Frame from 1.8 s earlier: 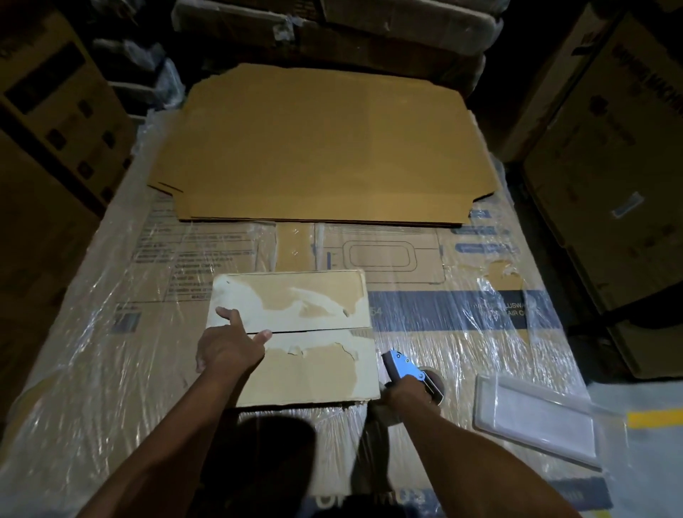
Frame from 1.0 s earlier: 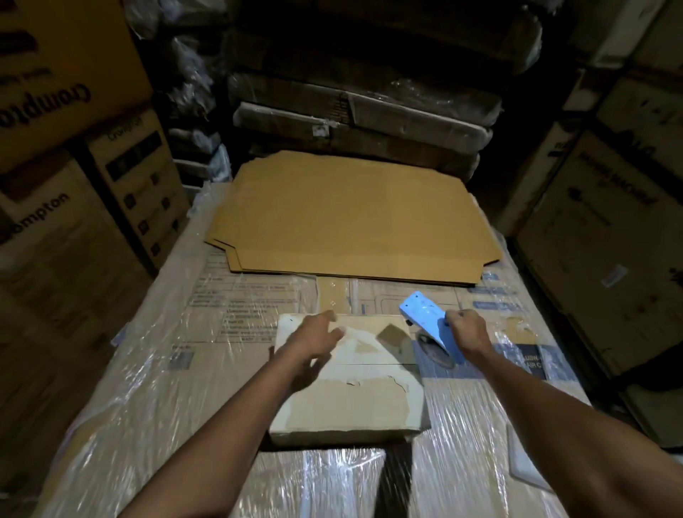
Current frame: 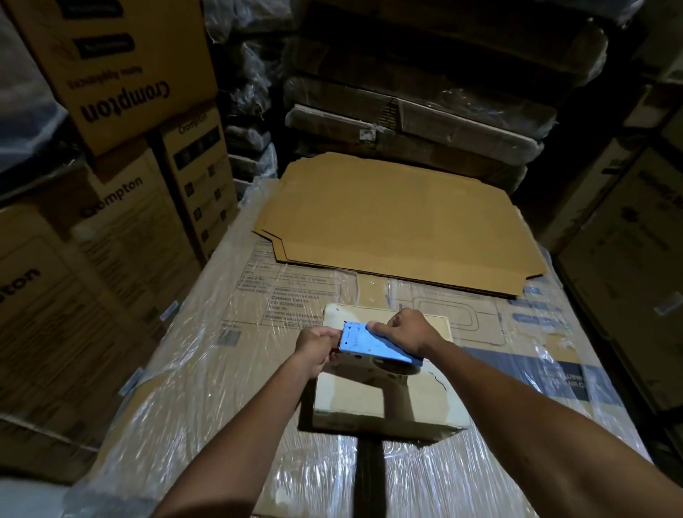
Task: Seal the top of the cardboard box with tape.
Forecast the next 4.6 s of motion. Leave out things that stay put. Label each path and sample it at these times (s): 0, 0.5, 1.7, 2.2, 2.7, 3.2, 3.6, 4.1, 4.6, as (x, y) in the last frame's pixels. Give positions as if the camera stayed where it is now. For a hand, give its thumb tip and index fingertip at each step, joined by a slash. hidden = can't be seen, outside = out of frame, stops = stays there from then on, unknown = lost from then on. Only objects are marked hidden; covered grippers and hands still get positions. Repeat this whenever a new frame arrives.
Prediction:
small white and tan cardboard box: (386, 379) (386, 379) (387, 365) (389, 367) (390, 363) (391, 364) (393, 363) (392, 365) (398, 361)
blue tape dispenser: (379, 348) (400, 351) (400, 353) (401, 354) (401, 353) (429, 353) (441, 360) (447, 353) (482, 358)
left hand: (340, 342)/(342, 337) (299, 343)/(298, 343) (315, 342)/(315, 342) (313, 345)/(311, 364) (349, 342)/(318, 329) (349, 343)/(316, 329) (355, 343)/(321, 327) (401, 366)/(379, 351) (408, 364)/(383, 337)
right hand: (368, 322)/(388, 346) (385, 330)/(412, 346) (386, 336)/(410, 334) (388, 338)/(411, 337) (388, 336)/(409, 334) (413, 337)/(429, 338) (426, 343)/(444, 342) (430, 339)/(448, 336) (467, 346)/(482, 355)

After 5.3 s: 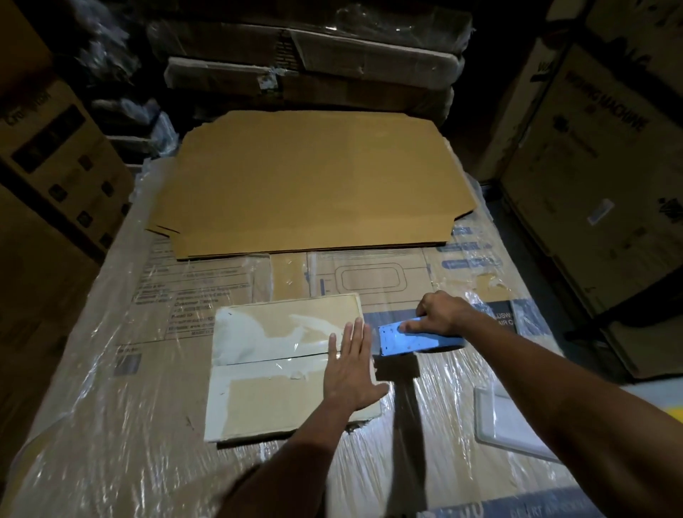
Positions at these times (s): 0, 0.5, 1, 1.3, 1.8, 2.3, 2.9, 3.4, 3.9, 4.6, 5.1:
small white and tan cardboard box: (291, 365) (294, 363) (294, 364) (293, 363) (293, 365) (292, 363) (290, 366) (274, 381) (271, 387) (289, 391) (297, 398)
blue tape dispenser: (418, 339) (425, 341) (400, 344) (393, 346) (378, 344) (388, 371) (392, 392) (392, 392) (392, 392) (392, 392) (390, 360)
left hand: (391, 380)/(365, 322) (387, 384)/(368, 323) (389, 382)/(364, 323) (390, 382)/(364, 323) (390, 377)/(364, 325) (366, 370)/(351, 343) (260, 358)/(241, 337) (231, 390)/(187, 367) (252, 375)/(241, 313) (301, 352)/(275, 307) (298, 358)/(267, 317)
right hand: (400, 326)/(422, 324) (408, 330)/(430, 337) (382, 329)/(403, 316) (378, 326)/(393, 311) (380, 365)/(392, 354) (381, 351)/(386, 353) (355, 339)/(366, 346) (333, 350)/(347, 345) (341, 367)/(360, 357) (364, 339)/(370, 349) (382, 378)/(388, 379)

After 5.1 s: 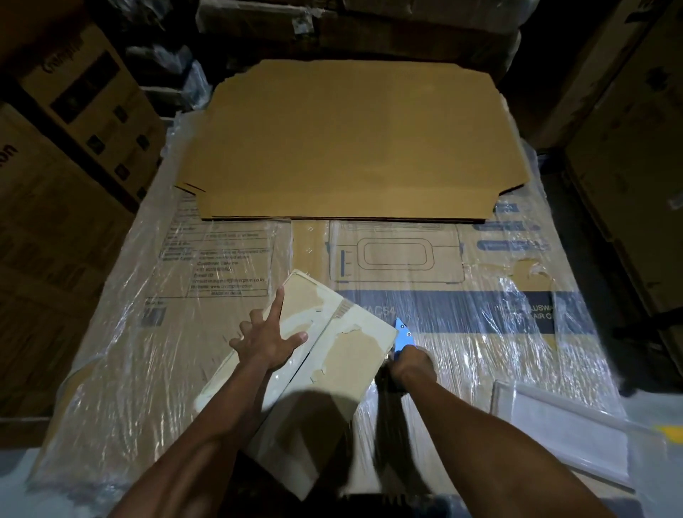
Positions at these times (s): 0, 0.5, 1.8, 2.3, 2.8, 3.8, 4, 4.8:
small white and tan cardboard box: (299, 374) (296, 376) (312, 364) (312, 364) (312, 364) (312, 364) (312, 364) (309, 358)
blue tape dispenser: (403, 344) (412, 335) (375, 315) (371, 319) (374, 303) (422, 345) stops
left hand: (306, 333)/(277, 288) (308, 333)/(277, 289) (352, 280)/(359, 289) (342, 289)/(354, 290) (328, 269)/(335, 273) (308, 270)/(291, 267) (307, 271)/(288, 265) (300, 267)/(303, 268)
right hand: (392, 361)/(399, 362) (418, 338)/(425, 346) (384, 279)/(385, 302) (377, 283)/(389, 310) (384, 275)/(400, 304) (416, 312)/(439, 329) (417, 313)/(440, 328) (417, 313)/(433, 336)

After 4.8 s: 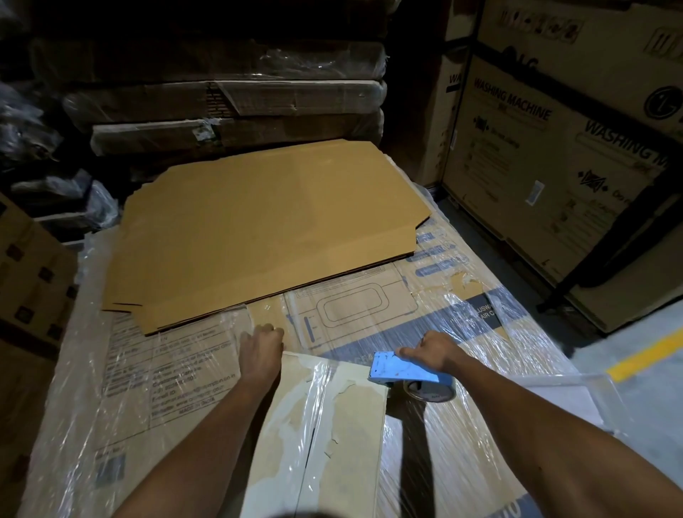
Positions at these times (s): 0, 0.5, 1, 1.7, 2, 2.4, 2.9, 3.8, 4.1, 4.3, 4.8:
small white and tan cardboard box: (318, 433) (323, 439) (322, 444) (328, 447) (324, 442) (325, 450) (319, 464) (321, 456) (320, 445) (318, 438) (310, 457)
blue tape dispenser: (412, 375) (427, 365) (447, 386) (415, 367) (405, 366) (409, 376) (407, 400) stops
left hand: (277, 346)/(279, 346) (297, 352)/(280, 345) (300, 353)/(280, 344) (301, 353)/(280, 345) (301, 353)/(280, 343) (298, 352)/(278, 342) (301, 364)/(303, 354) (300, 360)/(262, 342) unknown
right hand: (397, 349)/(417, 363) (414, 341)/(438, 352) (428, 357)/(453, 371) (400, 350)/(410, 355) (412, 373)/(419, 370) (413, 389)/(420, 384) (362, 375)/(358, 374) (372, 377)/(389, 377) unknown

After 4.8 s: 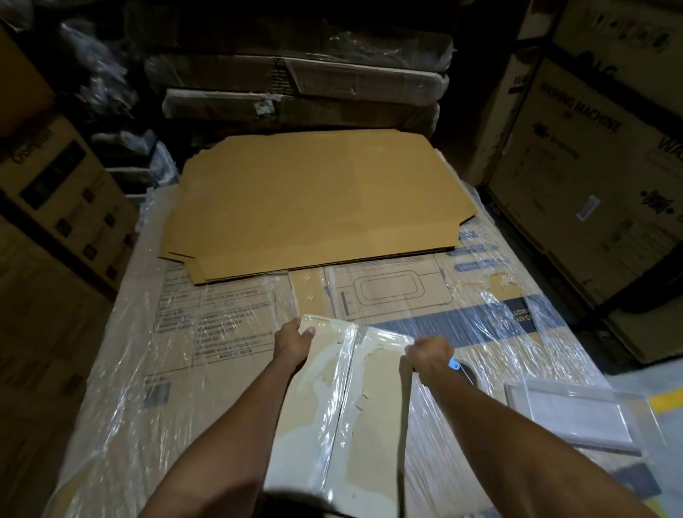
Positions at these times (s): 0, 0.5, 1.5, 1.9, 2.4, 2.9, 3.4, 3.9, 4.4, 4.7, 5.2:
small white and tan cardboard box: (341, 411) (339, 393) (326, 373) (323, 397) (327, 382) (334, 389) (334, 397) stops
blue tape dispenser: (459, 370) (459, 370) (459, 370) (459, 370) (454, 364) (461, 362) (469, 345) (456, 341) (439, 347) (445, 350) (448, 353)
left hand: (313, 328)/(300, 322) (291, 332)/(273, 335) (285, 362)/(253, 337) (313, 345)/(297, 331) (375, 342)/(365, 311) (376, 343)/(358, 310) (397, 301)/(394, 300) (400, 322)/(410, 325) (386, 323)/(397, 325) (399, 317)/(408, 325) (394, 332)/(405, 328)
right hand: (407, 349)/(409, 347) (381, 342)/(385, 345) (388, 366)/(397, 361) (386, 369)/(385, 360) (444, 383)/(454, 374) (447, 378)/(455, 373) (457, 342)/(458, 345) (453, 335)/(446, 340) (443, 339)/(436, 342) (451, 342)/(447, 345) (444, 321)/(436, 348)

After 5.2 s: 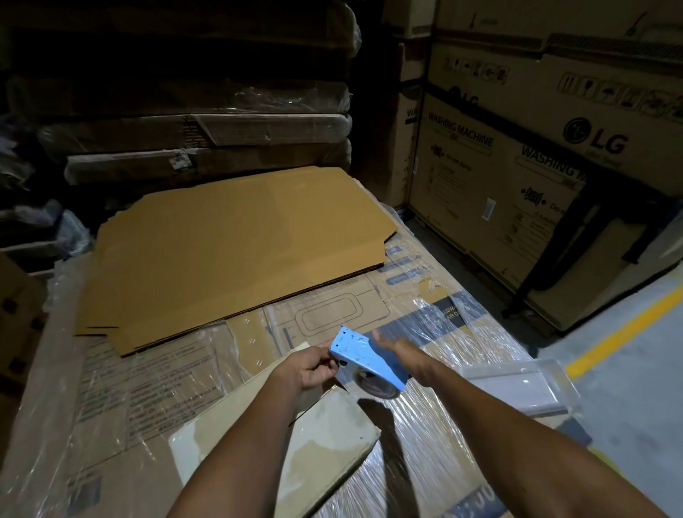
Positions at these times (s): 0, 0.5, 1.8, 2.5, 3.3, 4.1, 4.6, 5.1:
small white and tan cardboard box: (275, 436) (275, 436) (275, 436) (294, 432) (284, 437) (269, 456) (268, 448) (276, 448)
blue tape dispenser: (368, 362) (361, 360) (371, 398) (367, 395) (366, 392) (407, 443) (411, 445) (435, 465)
left hand: (332, 356)/(341, 349) (327, 346)/(337, 349) (311, 337)/(309, 338) (301, 342)/(291, 333) (312, 353)/(307, 351) (313, 356)/(305, 337) (349, 387)/(338, 366) (353, 388)/(338, 364)
right hand: (371, 334)/(371, 361) (357, 342)/(371, 361) (367, 371)/(378, 388) (362, 369)/(373, 387) (362, 367)/(372, 384) (399, 414)/(412, 435) (406, 417)/(413, 441) (432, 437)/(438, 468)

